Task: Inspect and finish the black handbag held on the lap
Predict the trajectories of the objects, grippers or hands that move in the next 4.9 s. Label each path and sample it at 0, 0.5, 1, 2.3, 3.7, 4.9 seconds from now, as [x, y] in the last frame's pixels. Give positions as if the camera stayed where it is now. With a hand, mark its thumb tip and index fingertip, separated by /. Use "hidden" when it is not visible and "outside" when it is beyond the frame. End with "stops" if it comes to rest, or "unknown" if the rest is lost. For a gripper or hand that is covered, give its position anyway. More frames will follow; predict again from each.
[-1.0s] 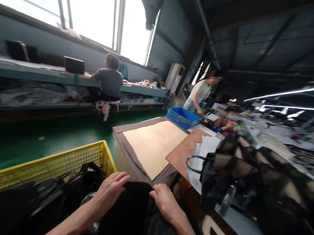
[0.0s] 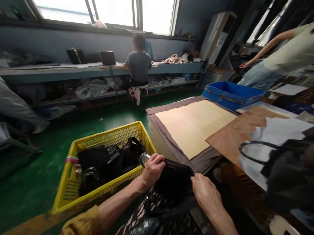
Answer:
left hand: [164, 163]/[165, 168] [163, 161]/[165, 164] [165, 159]/[168, 159] [167, 157]/[168, 158] [169, 160]/[165, 163] [161, 163]/[162, 163]
right hand: [195, 177]/[194, 184] [192, 174]/[193, 181] [192, 178]/[193, 183] [193, 177]/[194, 184] [193, 179]/[193, 183] [195, 184]/[194, 190]

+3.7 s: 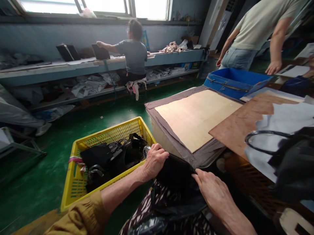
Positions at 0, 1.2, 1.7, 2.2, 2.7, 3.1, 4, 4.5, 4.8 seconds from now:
black handbag: [176, 185] [175, 192] [174, 193] [174, 194] [174, 192] [175, 195] [177, 199] [175, 198] [173, 202]
left hand: [170, 156]/[166, 160] [162, 161]/[162, 160] [161, 160]/[163, 160] [162, 163]/[171, 165] [162, 163]/[171, 167] [175, 170]/[177, 169] [178, 179]/[181, 179] [183, 178]/[178, 178] [183, 176]/[180, 178]
right hand: [195, 175]/[196, 178] [198, 180]/[198, 185] [198, 181]/[196, 182] [194, 180]/[198, 190] [195, 178]/[201, 188] [195, 179]/[200, 190] [194, 179]/[200, 191] [191, 179]/[196, 187] [186, 175]/[182, 179]

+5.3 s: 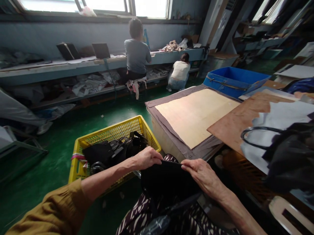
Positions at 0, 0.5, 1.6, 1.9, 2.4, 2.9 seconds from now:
black handbag: [169, 186] [165, 187] [183, 185] [181, 189] [176, 188] [179, 184]
left hand: [161, 163]/[161, 167] [178, 174]/[176, 170] [161, 166]/[160, 169] [156, 174]/[162, 166] [171, 169]/[167, 169] [165, 168]/[160, 171]
right hand: [182, 164]/[183, 174] [180, 164]/[178, 169] [202, 164]/[198, 166] [194, 171]/[190, 174] [193, 171]/[188, 173] [201, 174]/[195, 173]

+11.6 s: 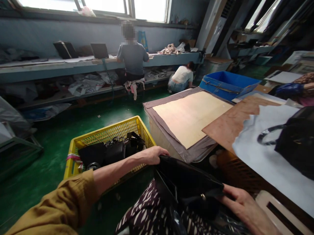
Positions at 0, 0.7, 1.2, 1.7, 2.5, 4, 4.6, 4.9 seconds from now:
black handbag: [186, 189] [178, 186] [177, 184] [175, 182] [177, 183] [174, 182] stops
left hand: [158, 164]/[170, 160] [165, 162]/[172, 162] [164, 161]/[169, 163] [164, 163]/[170, 166] [166, 164]/[171, 168] [169, 163]/[172, 167] stops

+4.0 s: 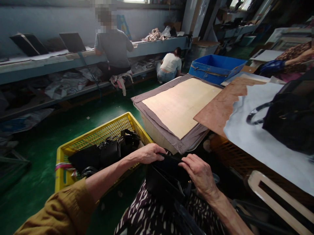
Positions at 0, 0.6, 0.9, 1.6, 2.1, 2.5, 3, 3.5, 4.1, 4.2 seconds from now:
black handbag: [168, 178] [166, 178] [166, 179] [165, 182] [164, 186] [163, 186] [181, 174] [173, 176] [181, 180] [182, 181]
left hand: [161, 159]/[164, 162] [163, 159]/[164, 161] [163, 159]/[163, 161] [165, 160]/[164, 162] [158, 161]/[163, 158] [156, 162]/[160, 158] [168, 139]/[169, 133] [162, 160]/[168, 147] [181, 161]/[184, 157] [182, 160]/[184, 157]
right hand: [181, 163]/[181, 164] [178, 160]/[180, 161] [173, 158]/[175, 161] [170, 157]/[170, 162] [167, 159]/[167, 162] [163, 160]/[161, 160] [178, 138]/[182, 145] [190, 159]/[197, 173] [200, 171]/[209, 187] [201, 171]/[210, 187]

